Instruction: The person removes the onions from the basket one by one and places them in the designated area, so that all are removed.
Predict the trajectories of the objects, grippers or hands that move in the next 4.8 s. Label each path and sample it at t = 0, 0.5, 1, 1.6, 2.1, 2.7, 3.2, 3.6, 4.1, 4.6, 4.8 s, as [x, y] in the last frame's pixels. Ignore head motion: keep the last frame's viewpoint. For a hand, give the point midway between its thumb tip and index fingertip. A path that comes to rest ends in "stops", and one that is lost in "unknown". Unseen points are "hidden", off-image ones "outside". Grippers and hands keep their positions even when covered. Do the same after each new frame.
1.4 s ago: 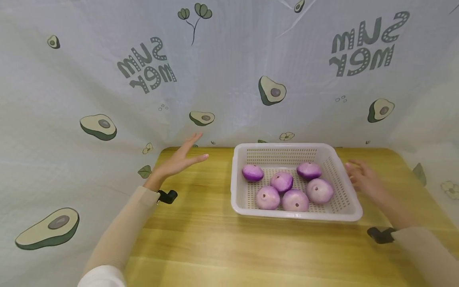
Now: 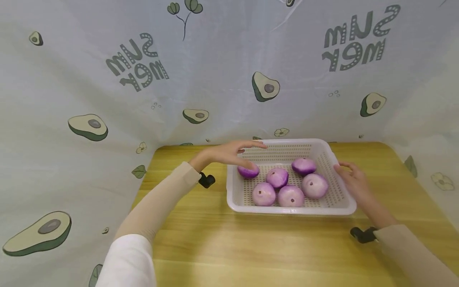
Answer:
pale purple onion: [264, 195] [264, 195] [264, 195] [264, 195] [263, 195] [263, 194] [268, 179] [264, 168] [250, 151] [231, 140] [224, 139]
left hand: [270, 158] [283, 172] [281, 183] [279, 191] [276, 197] [276, 194] [281, 178] [276, 165] [259, 147] [239, 135] [233, 135]

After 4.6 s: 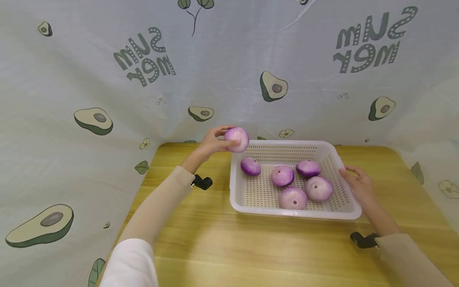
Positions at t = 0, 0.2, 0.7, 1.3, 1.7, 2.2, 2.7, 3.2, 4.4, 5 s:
pale purple onion: [237, 140] [230, 138] [210, 142] [194, 147] [189, 153] [187, 158] [185, 158] stops
left hand: [245, 135] [238, 134] [218, 137] [201, 142] [197, 148] [194, 153] [192, 154] [191, 153] [202, 133] [233, 129]

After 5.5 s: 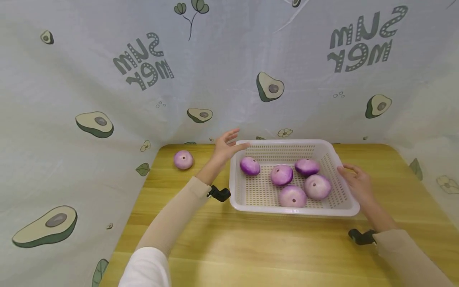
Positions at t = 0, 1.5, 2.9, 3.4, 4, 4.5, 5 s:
small dark purple onion: [250, 166] [252, 167] [258, 167] [263, 162] [263, 151] [243, 142] [222, 141]
left hand: [253, 136] [266, 160] [270, 166] [276, 161] [276, 150] [255, 140] [233, 138]

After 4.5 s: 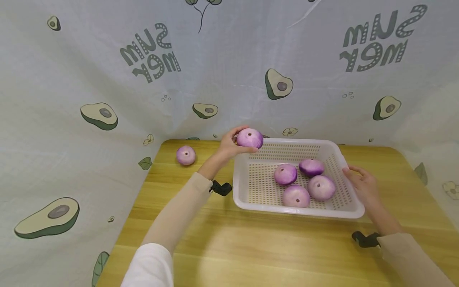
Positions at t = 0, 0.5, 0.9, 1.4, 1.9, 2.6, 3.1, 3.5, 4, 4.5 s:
small dark purple onion: [250, 140] [229, 138] [220, 143] [215, 151] [212, 155] [217, 151] stops
left hand: [262, 138] [239, 135] [230, 141] [225, 150] [222, 155] [225, 154] [225, 142] [245, 133] [269, 136] [292, 153]

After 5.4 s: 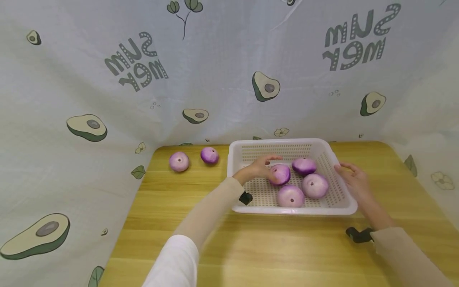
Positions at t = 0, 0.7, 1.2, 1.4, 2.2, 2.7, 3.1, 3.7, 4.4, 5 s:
bright purple onion: [280, 175] [280, 175] [280, 174] [279, 174] [278, 164] [275, 155] [265, 155] [233, 161] [203, 175] [193, 183]
left hand: [289, 171] [292, 176] [291, 175] [291, 175] [291, 163] [287, 154] [277, 153] [244, 159] [213, 173] [203, 182]

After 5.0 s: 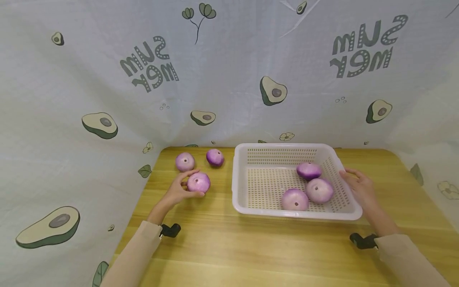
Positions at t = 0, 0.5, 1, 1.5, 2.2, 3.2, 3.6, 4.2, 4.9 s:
left hand: [208, 182] [206, 186] [207, 187] [210, 175] [245, 160] [298, 180] [306, 194] [306, 204] [304, 204]

